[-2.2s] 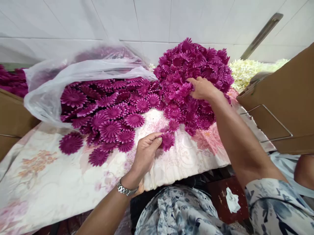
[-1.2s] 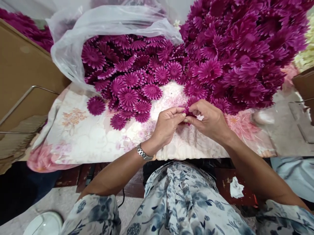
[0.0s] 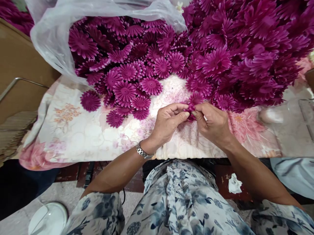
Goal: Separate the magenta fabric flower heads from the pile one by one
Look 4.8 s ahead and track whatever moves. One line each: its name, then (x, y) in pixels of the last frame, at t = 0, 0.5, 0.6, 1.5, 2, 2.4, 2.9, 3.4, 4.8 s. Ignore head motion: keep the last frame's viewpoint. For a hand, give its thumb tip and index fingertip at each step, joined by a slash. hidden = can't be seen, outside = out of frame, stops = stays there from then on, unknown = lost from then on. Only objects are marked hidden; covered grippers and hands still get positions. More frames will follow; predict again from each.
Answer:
magenta fabric flower head: hidden (217, 105) (225, 103) hidden hidden hidden hidden hidden hidden
left hand: (195, 113)/(190, 109) (190, 109)/(182, 109) (190, 109)/(183, 109) (196, 118)/(194, 115) (194, 112)/(196, 110) (192, 114)/(191, 113) (191, 113)/(188, 114) (191, 112)/(187, 109) (192, 118)/(189, 117)
right hand: (194, 111)/(193, 114) (225, 102)/(219, 107) (232, 102)/(226, 101) (191, 120)/(196, 119) (197, 114)/(201, 124) (189, 117)/(193, 111) (205, 109)/(208, 111) (200, 112)/(201, 112) (195, 118)/(192, 119)

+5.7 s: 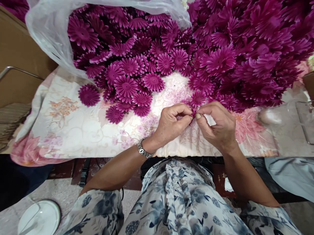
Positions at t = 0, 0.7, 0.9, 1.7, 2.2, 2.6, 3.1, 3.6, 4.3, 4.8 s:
small stack of magenta fabric flower heads: (193, 116) (193, 111) (194, 111) (193, 108) (194, 109) (187, 107) (196, 110) (198, 114) (197, 116) (196, 112)
left hand: (192, 117)/(195, 120) (193, 114)/(191, 112) (196, 117)/(193, 113) (199, 111)/(191, 109) (194, 108)/(190, 109) (191, 105)/(187, 108) (196, 110)/(194, 106) (195, 107)/(194, 116) (201, 114)/(192, 117) (198, 114)/(192, 115)
right hand: (198, 115)/(197, 117) (196, 117)/(200, 117) (198, 114)/(201, 115) (264, 120)/(272, 120) (306, 115)/(306, 108) (190, 127)/(183, 114) (194, 111)/(195, 111) (205, 109)/(213, 126) (207, 110)/(207, 112) (200, 112)/(204, 102)

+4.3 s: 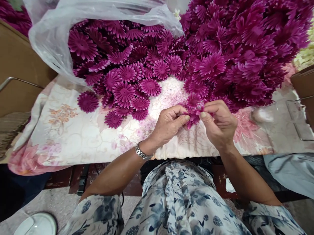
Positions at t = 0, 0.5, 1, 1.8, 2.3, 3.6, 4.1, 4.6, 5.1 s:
left hand: (196, 116)/(188, 119) (193, 115)/(188, 117) (195, 117)/(190, 118) (200, 121)/(191, 119) (196, 118)/(189, 119) (195, 116)/(191, 116) (199, 120)/(192, 119) (191, 106)/(187, 119) (194, 113)/(186, 115)
right hand: (202, 112)/(201, 114) (195, 114)/(198, 104) (189, 121)/(191, 119) (198, 114)/(200, 125) (195, 115)/(193, 115) (194, 120)/(196, 122) (195, 117)/(195, 125) (193, 120)/(191, 120) (192, 131)/(191, 125)

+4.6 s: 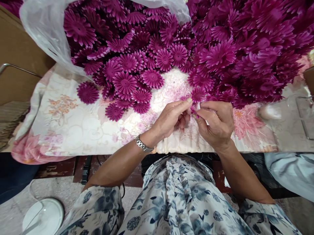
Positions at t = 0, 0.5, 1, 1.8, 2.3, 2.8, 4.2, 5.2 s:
small stack of magenta fabric flower heads: (193, 111) (191, 113) (197, 115) (202, 117) (196, 115) (197, 114) (193, 118) hidden
left hand: (196, 99)/(191, 113) (200, 106)/(190, 109) (201, 111)/(197, 111) (194, 115)/(199, 108) (204, 110)/(193, 115) (200, 110)/(190, 114) (197, 111)/(192, 113) (184, 99)/(186, 98)
right hand: (197, 114)/(195, 114) (196, 126)/(195, 119) (194, 117)/(197, 114) (202, 113)/(200, 119) (201, 114)/(199, 115) (200, 119)/(206, 104) (199, 117)/(200, 109) (245, 97)/(245, 82)

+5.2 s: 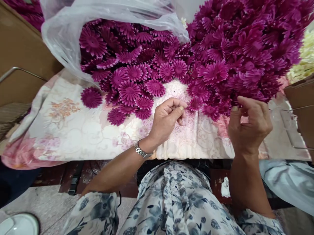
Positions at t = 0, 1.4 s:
left hand: (185, 108)/(187, 108) (133, 87)/(156, 110)
right hand: (237, 108)/(237, 96) (160, 131)/(150, 129)

